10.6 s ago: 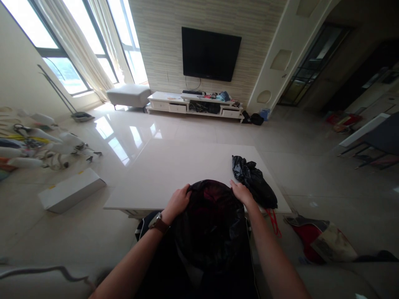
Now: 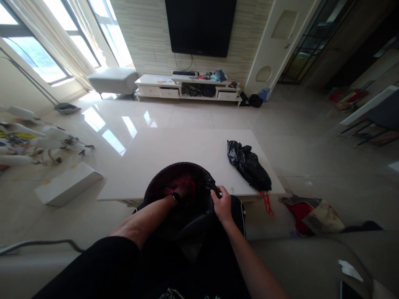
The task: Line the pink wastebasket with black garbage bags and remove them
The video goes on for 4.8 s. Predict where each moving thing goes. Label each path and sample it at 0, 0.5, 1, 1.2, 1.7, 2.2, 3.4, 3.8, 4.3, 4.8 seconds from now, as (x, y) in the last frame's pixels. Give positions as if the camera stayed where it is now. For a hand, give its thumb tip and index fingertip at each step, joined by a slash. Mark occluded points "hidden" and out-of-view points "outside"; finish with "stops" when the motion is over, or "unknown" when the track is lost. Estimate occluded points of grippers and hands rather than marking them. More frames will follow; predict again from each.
pink wastebasket: (181, 198) (181, 196) (181, 197) (182, 196) (180, 191) (182, 189) (185, 192) (184, 196) (187, 196) (186, 190)
black garbage bag: (182, 203) (183, 201) (182, 202) (183, 200) (180, 195) (183, 194) (186, 196) (185, 200) (188, 200) (188, 194)
right hand: (212, 189)/(213, 190) (213, 189)/(213, 189) (212, 189)/(212, 189) (213, 188)/(214, 190) (214, 187)/(212, 185) (212, 201)/(208, 198) (221, 187)/(216, 186) (208, 173)/(206, 171) (217, 174)/(220, 172) (222, 193)/(226, 192)

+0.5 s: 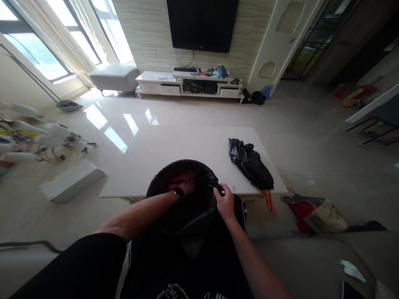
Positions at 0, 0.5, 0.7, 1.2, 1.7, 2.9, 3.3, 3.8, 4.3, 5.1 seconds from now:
pink wastebasket: (183, 194) (182, 195) (184, 194) (182, 189) (184, 187) (187, 190) (187, 194) (189, 194) (189, 188) (195, 198)
black garbage bag: (184, 199) (184, 200) (185, 198) (183, 193) (185, 192) (188, 194) (188, 198) (190, 198) (191, 192) (197, 202)
right hand: (215, 187)/(215, 188) (213, 187)/(214, 188) (215, 187)/(215, 188) (216, 185)/(214, 183) (213, 200)/(210, 196) (223, 185)/(218, 184) (210, 172)/(207, 169) (219, 172)/(222, 170) (224, 192)/(228, 191) unknown

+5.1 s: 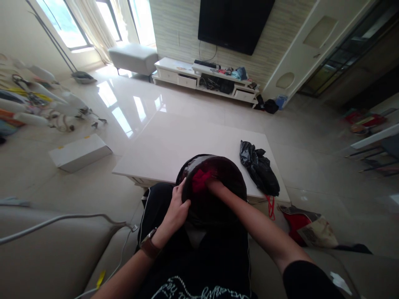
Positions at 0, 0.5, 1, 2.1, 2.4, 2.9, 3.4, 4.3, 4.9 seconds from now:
pink wastebasket: (211, 189) (212, 191) (212, 184) (213, 191) (207, 179) (196, 150) (195, 145) stops
black garbage bag: (212, 193) (213, 194) (214, 189) (213, 195) (208, 183) (197, 154) (195, 148) stops
black garbage bag with red drawstring: (259, 169) (259, 169) (259, 169) (259, 169) (259, 169) (259, 169) (259, 169) (264, 161) (253, 170)
left hand: (188, 200)/(187, 178) (189, 201)/(188, 178) (185, 197)/(187, 181) (190, 206)/(188, 191) (188, 192)/(187, 183) (190, 159)/(184, 157) (177, 155)/(176, 157) (173, 197)/(175, 192) (175, 196)/(175, 192)

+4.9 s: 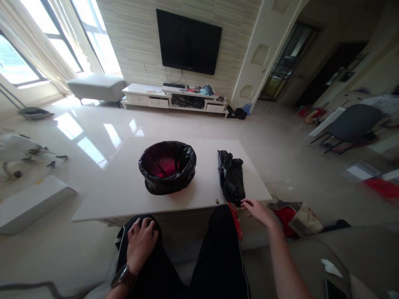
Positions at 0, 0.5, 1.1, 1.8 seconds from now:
right hand: (241, 206)/(239, 204) (235, 200)/(235, 194) (228, 202)/(235, 196) (233, 193)/(234, 187)

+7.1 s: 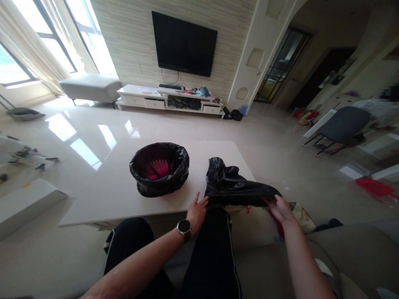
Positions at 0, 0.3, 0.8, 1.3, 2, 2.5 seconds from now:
black garbage bag with red drawstring: (237, 186) (238, 184) (234, 186) (232, 186) (229, 178) (231, 179)
left hand: (202, 213)/(211, 212) (206, 217)/(215, 210) (199, 210)/(209, 204) (200, 197)/(203, 197) (210, 185)/(211, 188) (203, 182)/(207, 183)
right hand: (269, 194)/(268, 191) (272, 188)/(273, 184) (264, 193)/(266, 198) (262, 205)/(258, 202) (261, 189)/(259, 192) (269, 191)/(265, 192)

